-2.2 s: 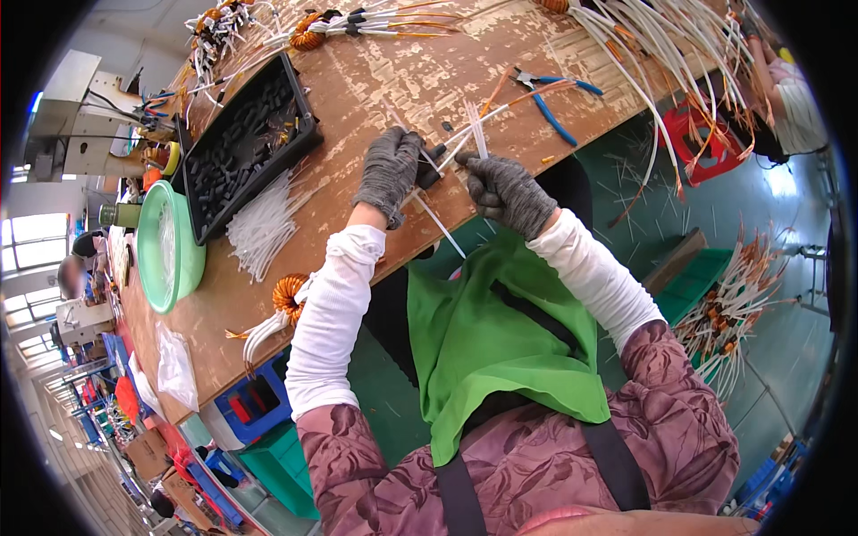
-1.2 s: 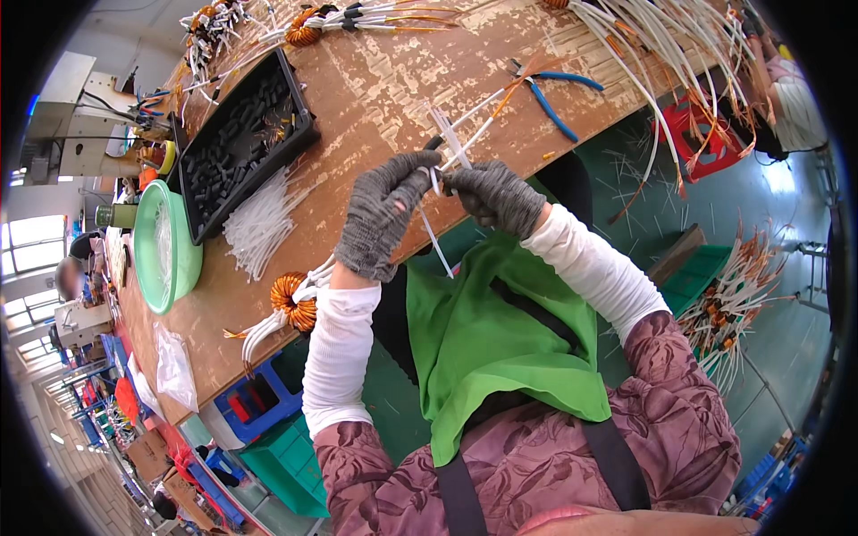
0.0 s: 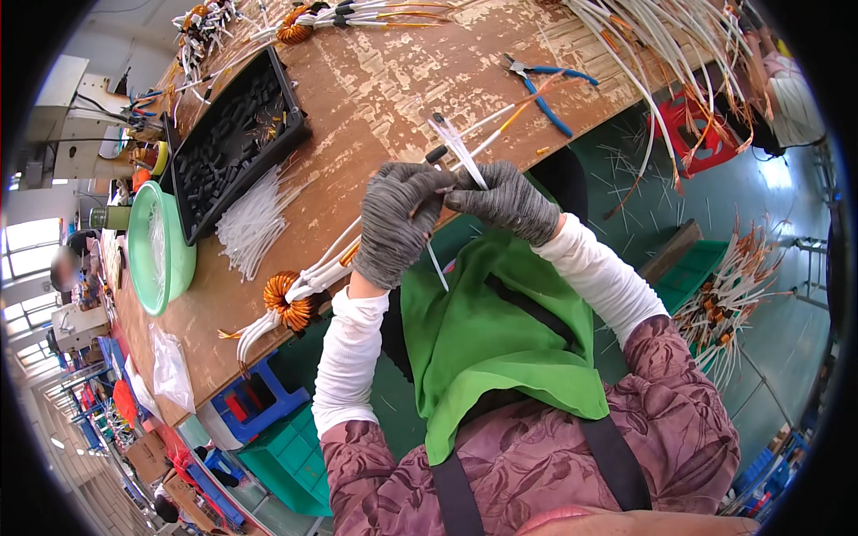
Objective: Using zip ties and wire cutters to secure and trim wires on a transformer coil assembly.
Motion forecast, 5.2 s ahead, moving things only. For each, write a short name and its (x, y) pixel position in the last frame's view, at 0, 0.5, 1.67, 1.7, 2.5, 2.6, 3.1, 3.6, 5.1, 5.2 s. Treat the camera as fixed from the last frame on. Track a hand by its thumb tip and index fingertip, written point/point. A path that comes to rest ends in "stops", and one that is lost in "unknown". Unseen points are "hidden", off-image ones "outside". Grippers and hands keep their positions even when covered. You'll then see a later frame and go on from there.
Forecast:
copper coil assembly with white wires: (288, 300) (287, 300) (266, 299) (266, 299) (301, 304) (305, 290) (304, 284) (262, 294) (276, 299) (276, 300)
bunch of white zip ties: (460, 151) (462, 180) (476, 107) (487, 93) (431, 134) (430, 134) (440, 97) (441, 104) (439, 116) (446, 117)
white zip tie: (444, 189) (452, 202) (467, 197) stops
white zip tie: hidden hidden (331, 174) (308, 169) (375, 217) (372, 211) (313, 131) (391, 133) (413, 160) (418, 162)
left hand: (442, 196)/(453, 177) (441, 205)/(443, 186) (330, 165)/(335, 156) (294, 164)/(301, 152) (385, 194)/(388, 197) (382, 191)/(386, 195) (292, 122)/(308, 121) (387, 115)/(398, 119) (412, 151)/(410, 141) (421, 156)/(419, 147)
right hand: (451, 201)/(454, 200) (470, 206)/(461, 218) (484, 134)/(464, 153) (495, 118)/(474, 136) (436, 167)/(436, 180) (433, 169)/(434, 179) (429, 130)/(423, 135) (428, 136)/(424, 137) (438, 153)/(437, 170) (441, 155)/(436, 171)

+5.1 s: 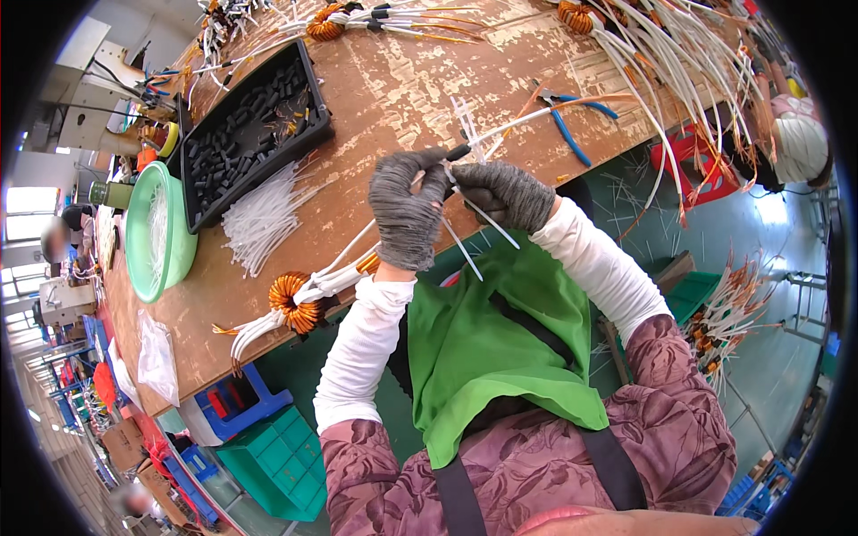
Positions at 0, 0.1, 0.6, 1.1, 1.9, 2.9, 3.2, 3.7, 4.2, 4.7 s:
bunch of white zip ties: (468, 133) (474, 134) (484, 186) (485, 265) (496, 148) (500, 144) (495, 139) (494, 136) (498, 139) (502, 148)
white zip tie: (448, 174) (453, 177) (465, 199) (479, 226) (490, 236) stops
white zip tie: hidden hidden hidden hidden hidden (438, 126) (457, 134) (473, 173) (475, 175) (486, 183)
left hand: (439, 164)/(438, 154) (447, 171)/(446, 161) (466, 219)/(474, 198) (454, 198)/(456, 180) (462, 172)/(450, 151) (444, 116)/(448, 124) (461, 124)/(468, 134) (471, 166)/(480, 155) (465, 164)/(466, 152) (478, 180)/(481, 170)
right hand: (463, 169)/(460, 186) (465, 171)/(458, 187) (472, 214)/(463, 202) (474, 280)/(488, 276) (487, 177)/(475, 183) (493, 172)/(487, 168) (499, 160)/(491, 184) (500, 152)/(492, 187) (501, 152)/(491, 190) (505, 164)/(496, 191)

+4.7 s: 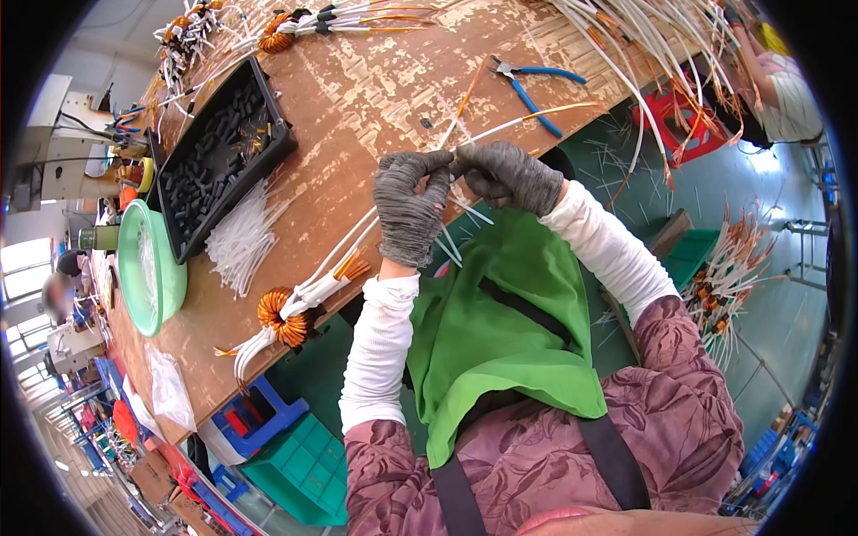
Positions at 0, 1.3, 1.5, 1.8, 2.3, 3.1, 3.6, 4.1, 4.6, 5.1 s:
blue-handled wire cutters: (526, 83) (526, 83) (526, 83) (526, 83) (536, 73) (468, 136) (438, 146) (436, 159) (436, 165) (443, 169)
bunch of white zip ties: (464, 133) (414, 198) (230, 240) (238, 236) hidden hidden hidden hidden hidden hidden
white zip tie: (452, 172) (450, 189) (450, 191) (450, 191) (450, 191) hidden hidden hidden hidden hidden
bunch of white zip tie tails: hidden hidden hidden hidden hidden (376, 164) (371, 159) (366, 158) (354, 161) (352, 162)
left hand: (444, 170)/(445, 159) (455, 209)/(453, 184) (271, 223)/(286, 188) (227, 230)/(221, 213) (435, 232)/(433, 187) (404, 142)/(420, 145) (399, 139)/(420, 146) (393, 138)/(415, 148) (373, 142)/(399, 147) (371, 142)/(395, 147)
right hand: (469, 149)/(464, 178) (449, 228)/(424, 220) (472, 201)/(452, 177) (530, 72)/(533, 44) (550, 80)/(550, 51) (521, 113)/(470, 86) (516, 116)/(470, 90) (504, 139)/(481, 113) (487, 146)/(451, 118) (481, 161)/(454, 134)

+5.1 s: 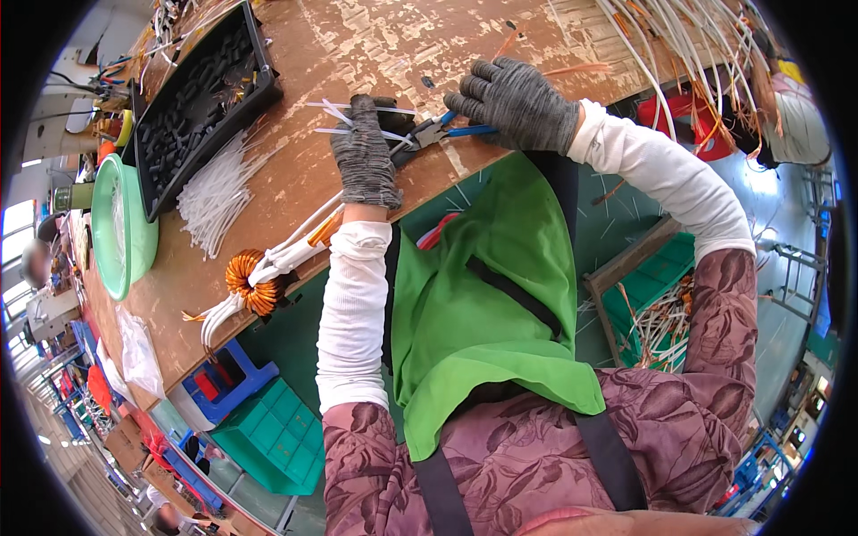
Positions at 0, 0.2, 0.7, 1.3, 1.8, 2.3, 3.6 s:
copper coil assembly with white wires: (252, 283) (253, 282) (253, 280) (252, 282) (258, 278) (255, 281) (227, 300)
blue-handled wire cutters: (448, 127) (455, 128) (449, 116) (441, 120) (447, 118) (438, 120) (369, 64)
bunch of white zip tie tails: (341, 117) (337, 122) (333, 125) (333, 131) (304, 118) (301, 115) (48, 259)
left hand: (364, 96)/(390, 104) (359, 100)/(384, 105) (341, 103)/(373, 104) (320, 118)/(350, 110) (326, 104)/(340, 110) (321, 104)/(334, 109) (52, 216)/(57, 217)
right hand: (482, 129)/(456, 96) (486, 133)/(469, 104) (485, 113)/(449, 76) (474, 113)/(439, 81) (469, 115)/(430, 85) (467, 116)/(424, 85) (504, 47)/(488, 20)

